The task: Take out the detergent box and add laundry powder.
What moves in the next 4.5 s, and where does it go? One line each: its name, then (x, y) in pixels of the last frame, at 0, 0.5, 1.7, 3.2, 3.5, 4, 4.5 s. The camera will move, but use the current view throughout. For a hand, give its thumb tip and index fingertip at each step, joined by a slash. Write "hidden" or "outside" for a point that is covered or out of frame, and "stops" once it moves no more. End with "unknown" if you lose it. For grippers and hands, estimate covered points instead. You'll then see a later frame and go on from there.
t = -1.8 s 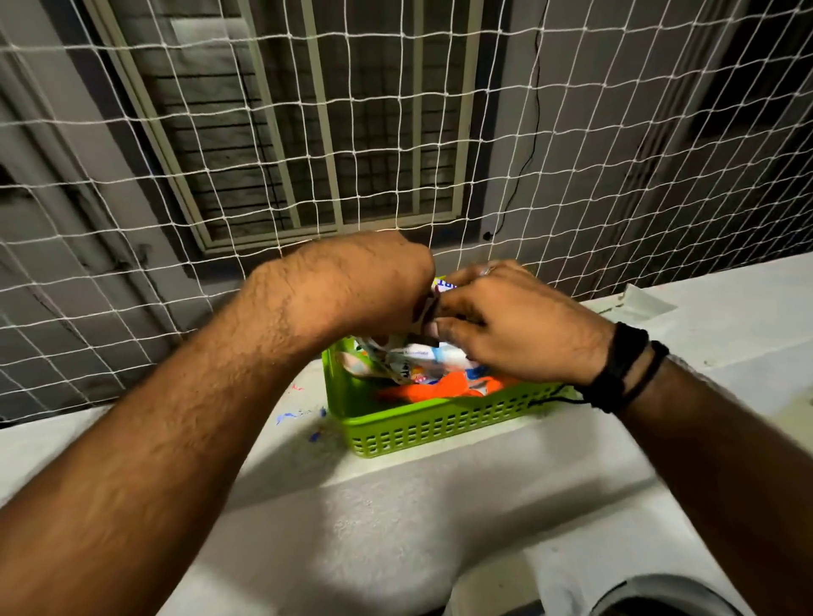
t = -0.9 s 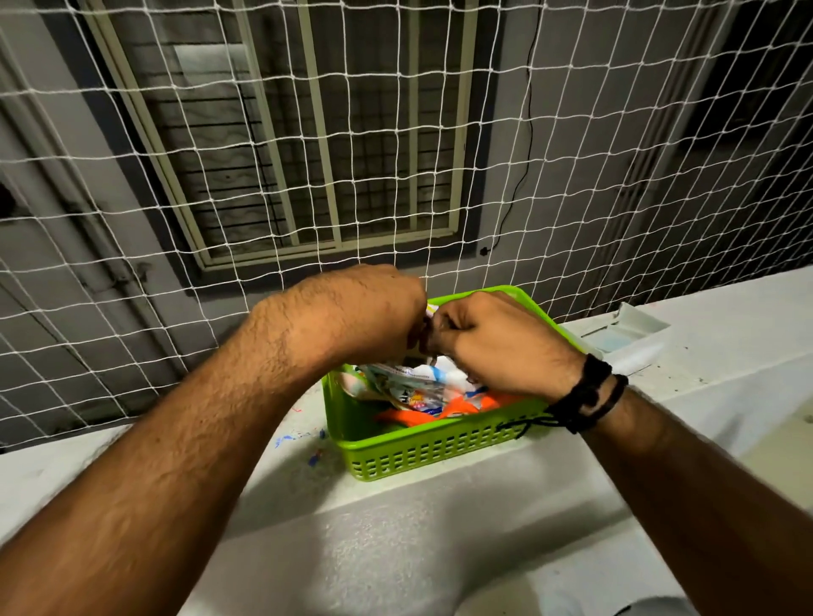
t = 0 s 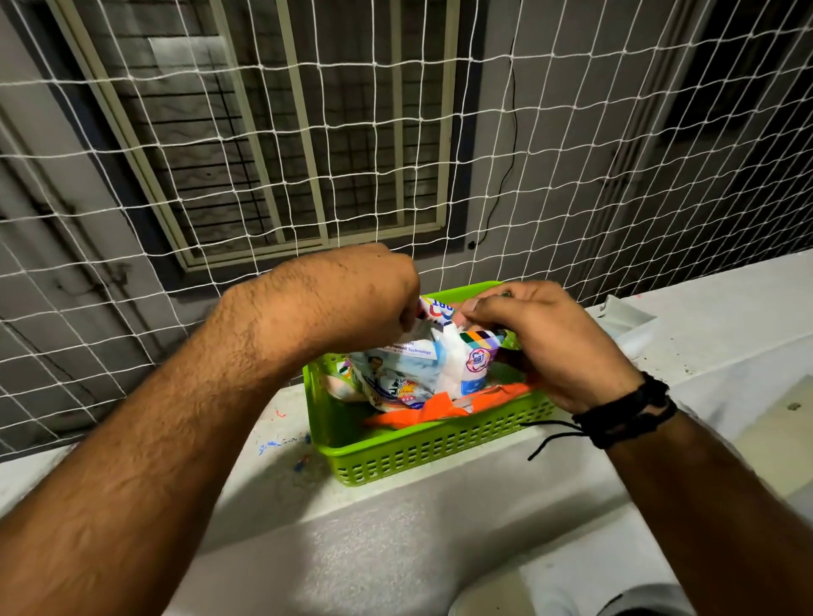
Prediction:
white plastic spoon: hidden (475, 322) (644, 301) hidden hidden hidden hidden
colorful laundry powder bag: (417, 358) (421, 357) (430, 359) (404, 369) (392, 382) (400, 379) (405, 366)
left hand: (412, 314)/(418, 316) (407, 308)/(422, 312) (438, 327)/(442, 324) (422, 320)/(416, 311) (396, 332)/(400, 324) (408, 333)/(410, 324) (406, 314)/(421, 313)
right hand: (469, 310)/(456, 324) (511, 287)/(496, 300) (690, 281)/(666, 286) (434, 333)/(428, 340) (409, 345)/(428, 360) (418, 334)/(432, 359) (434, 316)/(434, 338)

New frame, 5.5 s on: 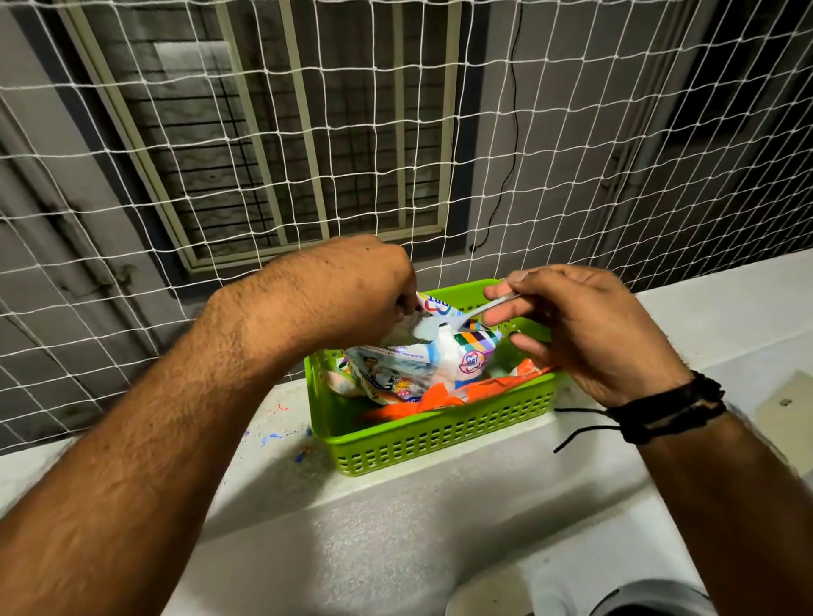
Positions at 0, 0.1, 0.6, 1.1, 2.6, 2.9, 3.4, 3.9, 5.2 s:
white plastic spoon: (467, 315) (472, 312) (523, 282) (643, 259) (656, 283) (601, 269) (453, 309) (432, 327) hidden
left hand: (408, 301)/(425, 301) (410, 301)/(425, 300) (435, 316)/(440, 312) (432, 321)/(435, 322) (430, 329)/(433, 327) (415, 315)/(425, 311) (405, 315)/(417, 308) (411, 314)/(418, 310) (436, 325)/(439, 319)
right hand: (511, 278)/(490, 292) (520, 275)/(499, 286) (575, 253)/(562, 267) (705, 238)/(687, 244) (714, 263)/(694, 268) (676, 247)/(653, 252) (469, 278)/(461, 292) (451, 294)/(441, 310) (458, 323)/(455, 315)

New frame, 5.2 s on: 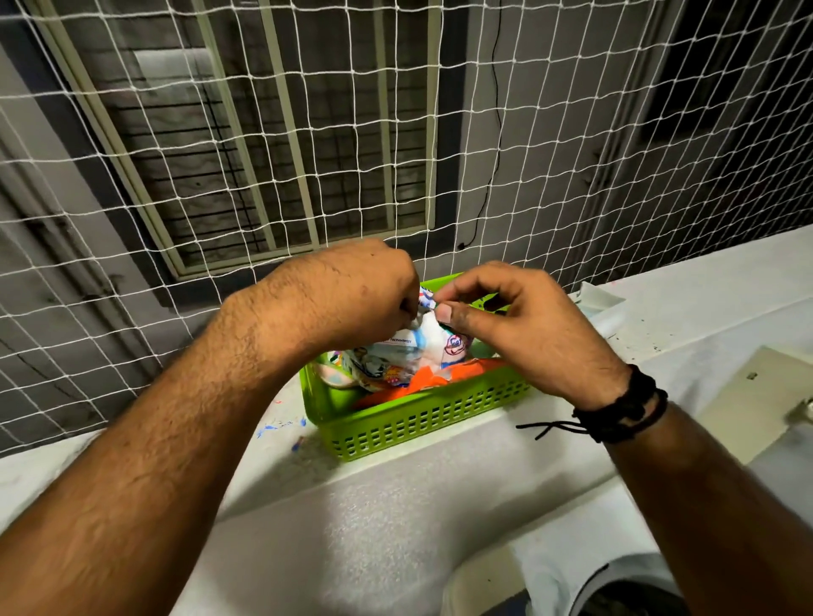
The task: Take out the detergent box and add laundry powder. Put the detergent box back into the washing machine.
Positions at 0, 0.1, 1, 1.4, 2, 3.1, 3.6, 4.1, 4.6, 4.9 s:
white detergent drawer: (597, 306) (597, 306) (612, 316) (606, 322) (702, 402) outside outside outside outside outside
colorful laundry powder bag: (401, 345) (399, 345) (382, 327) (382, 327) (382, 327) hidden hidden hidden hidden hidden
left hand: (420, 312)/(423, 307) (426, 301)/(432, 296) (576, 345)/(567, 325) (564, 338)/(563, 334) (643, 393)/(656, 374) outside outside outside outside outside
right hand: (441, 308)/(437, 301) (456, 304)/(453, 293) (608, 283)/(632, 279) (613, 295)/(616, 320) (784, 424)/(766, 418) outside outside outside outside outside

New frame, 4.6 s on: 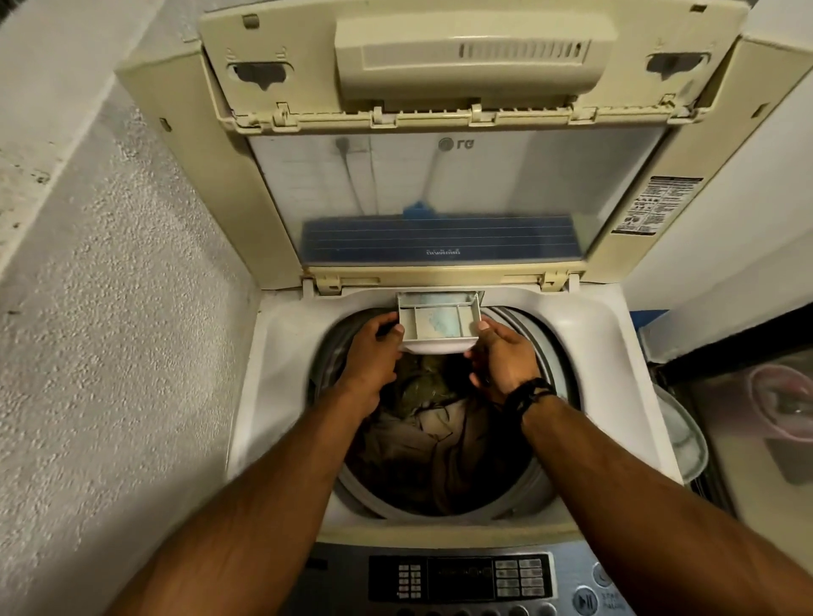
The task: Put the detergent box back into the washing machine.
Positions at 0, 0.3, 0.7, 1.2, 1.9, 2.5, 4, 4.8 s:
left hand: (399, 327)/(396, 313) (400, 325)/(397, 312) (399, 324)/(398, 311) (403, 321)/(400, 309) (404, 318)/(404, 317) (401, 302)/(412, 315) stops
right hand: (480, 325)/(474, 319) (480, 321)/(474, 316) (479, 325)/(474, 319) (484, 325)/(480, 318) (481, 321)/(479, 314) (478, 317)/(479, 308) (476, 309)/(478, 324) (478, 305)/(479, 327)

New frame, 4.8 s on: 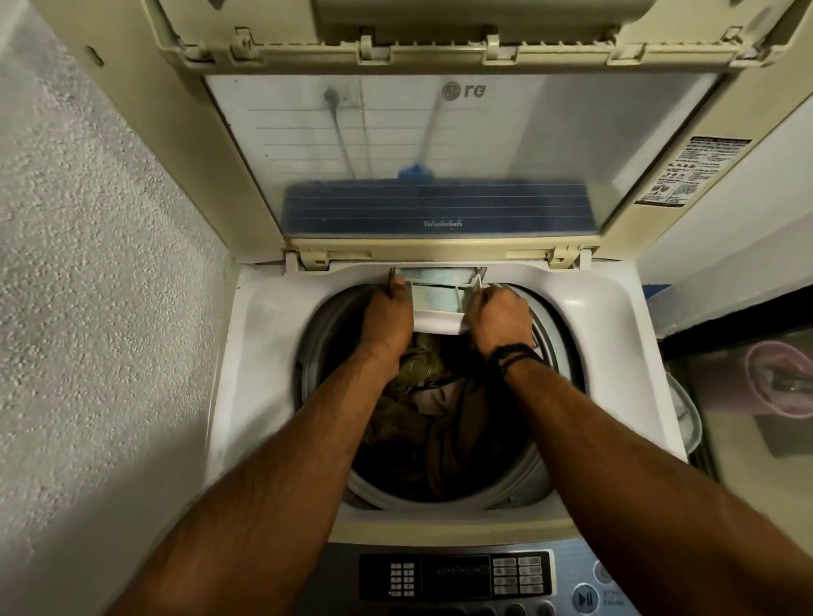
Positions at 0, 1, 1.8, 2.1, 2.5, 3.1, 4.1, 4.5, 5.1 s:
white detergent drawer: (437, 300) (438, 295) (438, 284) (437, 280) (436, 279) (439, 276) (440, 275) (435, 276) (432, 276)
left hand: (396, 272)/(407, 296) (397, 276)/(407, 284) (408, 292)/(396, 284) (408, 277)/(392, 280) (403, 272)/(392, 278) (418, 293)/(407, 262) (415, 291)/(407, 263) (413, 353)/(409, 282) (412, 338)/(405, 277)
right hand: (479, 283)/(479, 307) (483, 268)/(479, 291) (460, 292)/(478, 286) (461, 282)/(487, 285) (470, 273)/(482, 281) (466, 286)/(481, 258) (471, 303)/(478, 265) (450, 349)/(453, 286) (447, 351)/(450, 288)

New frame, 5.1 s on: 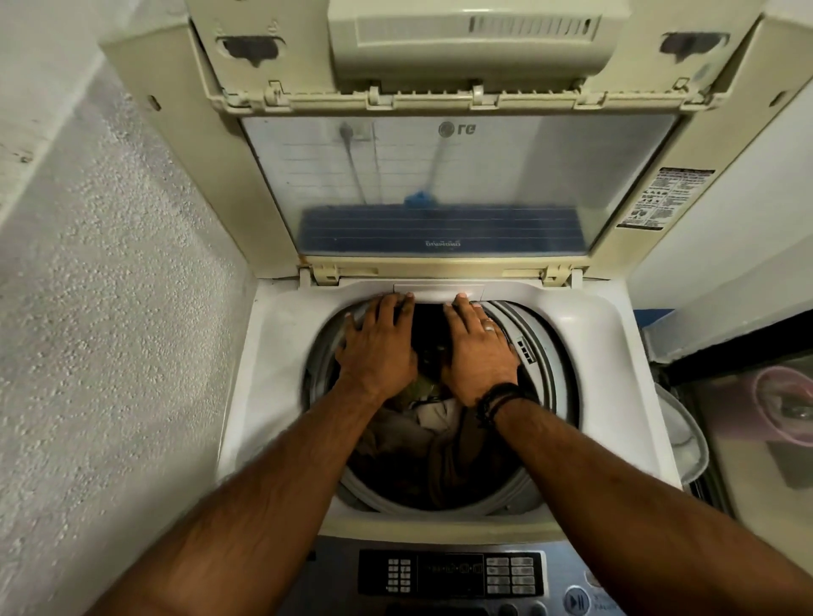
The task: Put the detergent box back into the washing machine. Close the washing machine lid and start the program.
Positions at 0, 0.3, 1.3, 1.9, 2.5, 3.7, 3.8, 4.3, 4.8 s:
folding washing machine lid: (450, 135) (450, 135) (454, 154) (442, 263) (448, 385) stops
left hand: (414, 349)/(408, 293) (406, 333)/(400, 288) outside (424, 299)/(382, 261) (420, 570)/(394, 526) (426, 590)/(392, 492) (424, 603)/(386, 501) outside/(332, 541) outside/(350, 532)
right hand: (447, 363)/(450, 304) (451, 316)/(451, 280) outside/(597, 10) (561, 329)/(570, 291) (498, 559)/(516, 543) (472, 581)/(496, 495) (472, 589)/(496, 497) outside outside

